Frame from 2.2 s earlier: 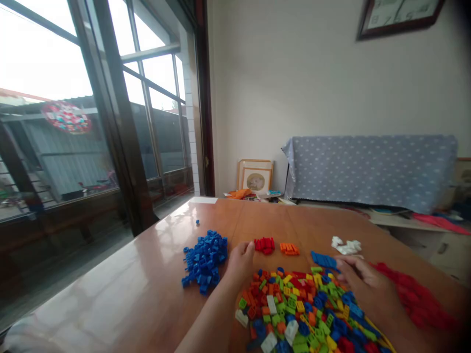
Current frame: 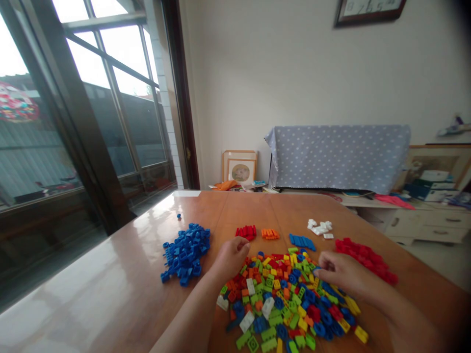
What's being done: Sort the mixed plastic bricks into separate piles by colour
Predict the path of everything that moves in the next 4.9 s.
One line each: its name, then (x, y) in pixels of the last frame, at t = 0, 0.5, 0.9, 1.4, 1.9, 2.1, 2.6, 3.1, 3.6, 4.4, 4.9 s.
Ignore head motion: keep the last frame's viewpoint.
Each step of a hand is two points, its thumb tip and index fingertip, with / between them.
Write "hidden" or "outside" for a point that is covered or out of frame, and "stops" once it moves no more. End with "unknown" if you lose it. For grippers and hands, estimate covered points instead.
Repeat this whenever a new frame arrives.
small blue brick: hidden hidden (312, 279) (276, 264) (213, 228) (196, 230) hidden hidden hidden hidden hidden
left hand: (250, 245)/(251, 249) (254, 247)/(255, 248) (258, 250)/(260, 249) (279, 279)/(281, 262) (213, 227)/(218, 229) (197, 233)/(204, 229) (251, 240)/(252, 243) (282, 266)/(278, 271) (270, 252)/(273, 265) (262, 245)/(262, 252) (257, 241)/(256, 248)
right hand: (317, 273)/(325, 275) (316, 297)/(314, 293) (306, 284)/(306, 283) (280, 266)/(274, 262) (292, 252)/(290, 249) (294, 252)/(292, 248) (288, 255)/(286, 248) (277, 267)/(274, 241) (274, 268)/(271, 244) (311, 240)/(309, 236) (321, 244)/(324, 245)

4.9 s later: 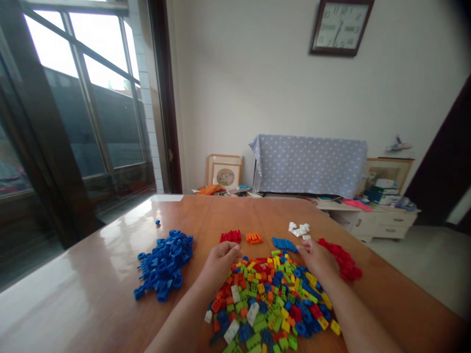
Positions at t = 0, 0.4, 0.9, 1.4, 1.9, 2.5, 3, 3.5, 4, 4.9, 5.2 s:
left hand: (243, 246)/(242, 253) (242, 246)/(241, 252) (242, 246)/(241, 253) (244, 246)/(242, 253) (245, 247)/(242, 254) (244, 247)/(242, 254) (244, 248)/(242, 255) (243, 247)/(242, 254) (241, 246)/(241, 253) (250, 255)/(249, 257) (257, 270)/(260, 262)
right hand: (301, 246)/(303, 247) (306, 247)/(304, 243) (304, 248)/(301, 244) (302, 248)/(298, 245) (301, 250)/(296, 244) (291, 249)/(285, 246) (279, 256)/(274, 259) (288, 249)/(281, 248) (289, 253)/(283, 252) (276, 260)/(277, 262) (268, 266)/(265, 267)

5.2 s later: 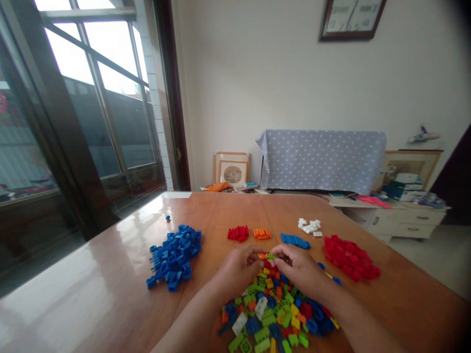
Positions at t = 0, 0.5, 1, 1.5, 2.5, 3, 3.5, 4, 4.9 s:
narrow lime green brick: (269, 258) (248, 242) (238, 242) (250, 245) (251, 242) (248, 243) (246, 244) (249, 243) (251, 256)
left hand: (264, 264)/(267, 256) (247, 247)/(246, 251) (238, 245)/(234, 251) (252, 249)/(247, 255) (251, 247)/(246, 252) (248, 246)/(245, 251) (245, 247)/(242, 253) (248, 247)/(246, 251) (258, 256)/(256, 260)
right hand: (276, 260)/(272, 261) (279, 255)/(274, 251) (286, 248)/(282, 249) (280, 255)/(277, 261) (305, 246)/(301, 250) (279, 257)/(273, 253) (269, 255)/(264, 248) (318, 240)/(312, 241) (290, 257)/(285, 257)

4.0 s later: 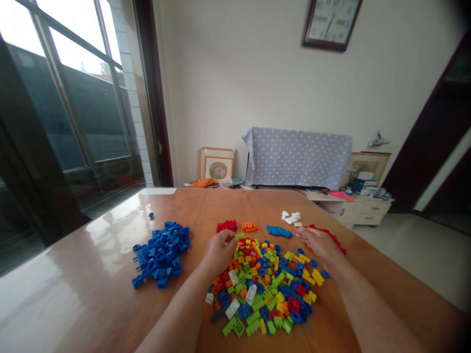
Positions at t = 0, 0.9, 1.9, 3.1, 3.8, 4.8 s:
narrow lime green brick: (240, 235) (241, 247) hidden hidden (306, 254) hidden
left hand: (239, 239)/(237, 243) (248, 247)/(246, 251) (254, 255)/(255, 258) (254, 252)/(255, 255) (245, 246)/(246, 247) (248, 246)/(249, 248)
right hand: (300, 229)/(294, 231) (277, 246)/(272, 246) (277, 250)/(271, 244) (290, 247)/(288, 249) (309, 253)/(312, 260) (291, 254)/(293, 258)

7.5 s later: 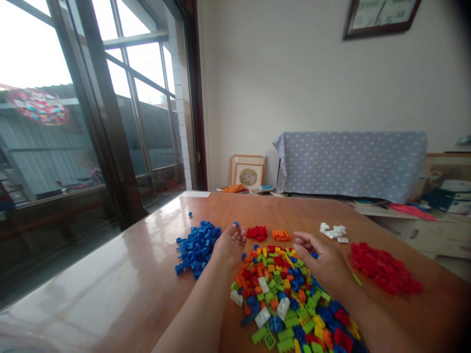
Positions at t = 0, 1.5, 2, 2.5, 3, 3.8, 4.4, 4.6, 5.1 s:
small blue brick: (244, 256) (244, 256) (244, 256) (244, 256) hidden hidden hidden (213, 230) hidden
left hand: (237, 226)/(238, 226) (230, 220)/(232, 221) (242, 223)/(245, 225) (249, 224)/(251, 228) (255, 227)/(255, 233) (245, 252)/(242, 257) (240, 231)/(239, 230) (218, 229)/(217, 230) (236, 264)/(237, 251)

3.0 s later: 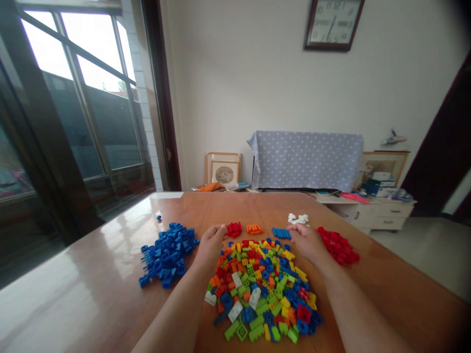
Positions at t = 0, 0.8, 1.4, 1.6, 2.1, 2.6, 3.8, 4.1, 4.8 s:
heap of mixed-colour bricks: (261, 288) (261, 288) (261, 288) (261, 288) (261, 288) (264, 285) (264, 279) (264, 276) (261, 279)
left hand: (227, 225)/(228, 231) (219, 251)/(216, 257) (212, 231)/(211, 230) (189, 232)/(187, 233) (206, 266)/(208, 252) outside/(244, 274) (256, 340)/(257, 270) (254, 332)/(255, 268) (257, 329)/(260, 275)
right hand: (291, 231)/(286, 230) (314, 255)/(309, 255) (306, 258)/(301, 257) (304, 257)/(300, 259) (305, 260)/(302, 260) (305, 260)/(303, 261) (268, 332)/(256, 286) (266, 307)/(255, 286) (266, 313)/(256, 278)

